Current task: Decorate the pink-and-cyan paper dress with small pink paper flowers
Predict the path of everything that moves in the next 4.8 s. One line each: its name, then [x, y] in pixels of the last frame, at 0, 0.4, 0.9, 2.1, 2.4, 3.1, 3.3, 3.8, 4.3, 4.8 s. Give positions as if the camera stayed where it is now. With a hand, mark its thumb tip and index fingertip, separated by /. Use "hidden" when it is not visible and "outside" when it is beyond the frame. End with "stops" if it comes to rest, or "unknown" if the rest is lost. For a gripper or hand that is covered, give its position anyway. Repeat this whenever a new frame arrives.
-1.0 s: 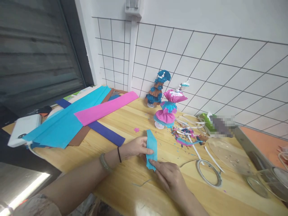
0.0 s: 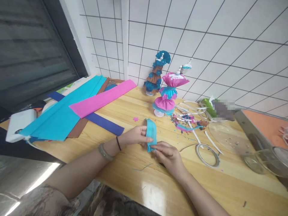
small cyan crepe paper strip: [152, 134] [148, 131] [147, 132] [148, 132] [148, 132] [147, 132] [146, 134] [143, 133] [148, 133] [191, 119]
left hand: [154, 141]/[153, 136] [152, 149]/[158, 133] [152, 150]/[158, 137] [152, 150]/[158, 139] [152, 150]/[159, 137] [152, 148]/[157, 139] [152, 139]/[155, 137] [143, 119]/[147, 121] [139, 115]/[140, 115] [131, 111]/[131, 108]
right hand: [155, 151]/[149, 149] [156, 149]/[153, 148] [155, 148]/[154, 148] [155, 148]/[156, 148] [155, 147]/[156, 147] [155, 147]/[156, 148] [154, 148]/[155, 150] [157, 147]/[154, 153] [162, 142]/[163, 147] [208, 129]/[210, 128]

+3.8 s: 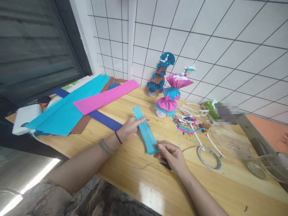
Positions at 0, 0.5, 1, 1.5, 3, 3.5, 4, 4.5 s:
small cyan crepe paper strip: [146, 131] [150, 131] [194, 120] stops
long pink crepe paper sheet: [107, 97] [107, 97] [107, 97] [107, 97] [111, 95] [115, 103] stops
left hand: [146, 118]/[149, 120] [142, 114]/[143, 115] [134, 110]/[134, 108] [137, 117]/[139, 116] [108, 104]/[105, 100] [136, 117]/[135, 118] [140, 119]/[137, 121] [139, 119]/[136, 121]
right hand: [159, 146]/[156, 153] [164, 141]/[164, 147] [210, 131]/[213, 130] [199, 133]/[202, 131] [197, 132]/[196, 126] [187, 133]/[184, 129] [184, 134]/[181, 130] [182, 134]/[179, 130]

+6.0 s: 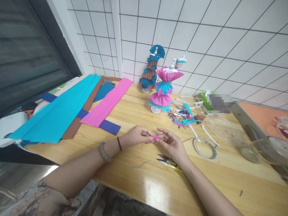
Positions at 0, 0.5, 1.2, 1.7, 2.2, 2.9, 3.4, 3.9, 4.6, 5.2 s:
small cyan crepe paper strip: [189, 112] [189, 112] [189, 112] [189, 112] [189, 112] [189, 112] [189, 112] [189, 114] [160, 137] [161, 141]
small pink paper flower: [156, 138] [155, 137] [154, 137] [154, 136] [153, 136] [154, 136] hidden hidden [137, 121] [137, 121]
left hand: [155, 140]/[156, 140] [154, 139]/[154, 140] [153, 137]/[154, 137] [154, 136]/[153, 136] [153, 136]/[153, 136] [153, 136]/[153, 136] [134, 120]/[133, 123] [137, 122]/[134, 125] [149, 136]/[160, 125] [152, 157]/[160, 142]
right hand: [157, 139]/[158, 130] [156, 140]/[155, 135] [157, 139]/[155, 139] [157, 138]/[156, 138] [157, 138]/[156, 138] [157, 138]/[155, 138] [159, 138]/[157, 136] [186, 124]/[187, 119] [166, 143]/[162, 140] [180, 131]/[178, 130]

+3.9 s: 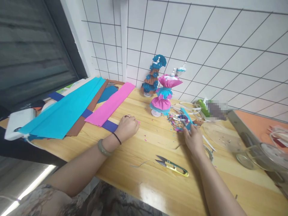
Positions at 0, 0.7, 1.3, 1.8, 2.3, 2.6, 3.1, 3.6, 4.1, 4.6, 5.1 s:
small cyan crepe paper strip: [187, 119] [160, 137] [160, 141] [153, 137] [151, 127] [150, 128] [151, 128] [148, 129] [150, 129] stops
left hand: [138, 123]/[135, 126] [150, 136]/[160, 126] [152, 155]/[160, 143] [154, 141]/[154, 141] [154, 137]/[154, 131] [153, 137]/[152, 131] [156, 142]/[155, 135] [155, 145]/[158, 133] [156, 147]/[160, 137] [154, 146]/[157, 139] [155, 145]/[155, 139]
right hand: [184, 128]/[186, 124] [165, 144]/[162, 140] [178, 133]/[177, 133] [169, 135]/[169, 126] [157, 148]/[150, 144] [157, 146]/[153, 145] [156, 145]/[152, 144] [155, 145]/[154, 147] [155, 144]/[154, 144] stops

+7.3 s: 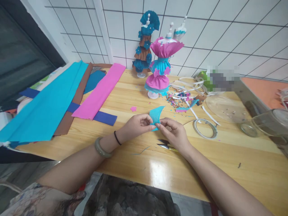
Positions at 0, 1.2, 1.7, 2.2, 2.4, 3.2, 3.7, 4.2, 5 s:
small cyan crepe paper strip: [156, 116] [155, 118] [156, 119] [156, 120] [154, 118] [154, 118] [152, 119] [152, 126] [142, 118]
left hand: [156, 128]/[152, 126] [156, 128]/[153, 127] [157, 130]/[156, 127] [158, 132]/[157, 127] [157, 130]/[157, 124] [155, 125]/[154, 123] [153, 123]/[147, 117] [151, 114]/[157, 122] [141, 108]/[142, 106]
right hand: [157, 126]/[157, 128] [158, 125]/[157, 125] [158, 124]/[158, 125] [157, 124]/[158, 126] [156, 127]/[156, 124] [157, 125]/[159, 124] [158, 126]/[159, 121] [157, 130]/[154, 127] [151, 140]/[146, 138]

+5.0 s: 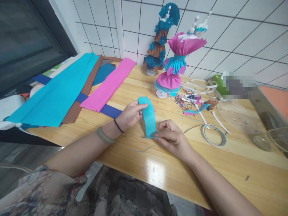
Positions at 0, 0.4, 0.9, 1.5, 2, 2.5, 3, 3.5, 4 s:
small cyan crepe paper strip: [149, 116] [147, 121] [158, 123] [157, 127] [160, 132] [160, 132] [159, 128] [157, 117] [157, 117]
left hand: [149, 106]/[150, 104] [149, 108]/[151, 105] [162, 122]/[160, 122] [160, 115]/[164, 119] [166, 125]/[164, 130] [163, 116]/[165, 127] [163, 120]/[165, 126] [156, 109]/[160, 114] [155, 107]/[157, 113]
right hand: [157, 139]/[152, 137] [154, 145]/[148, 144] [162, 132]/[160, 130] [162, 130]/[158, 128] [163, 129]/[163, 119] [163, 129]/[165, 117] [163, 129]/[164, 117] [166, 126]/[170, 115] [164, 126]/[170, 114]

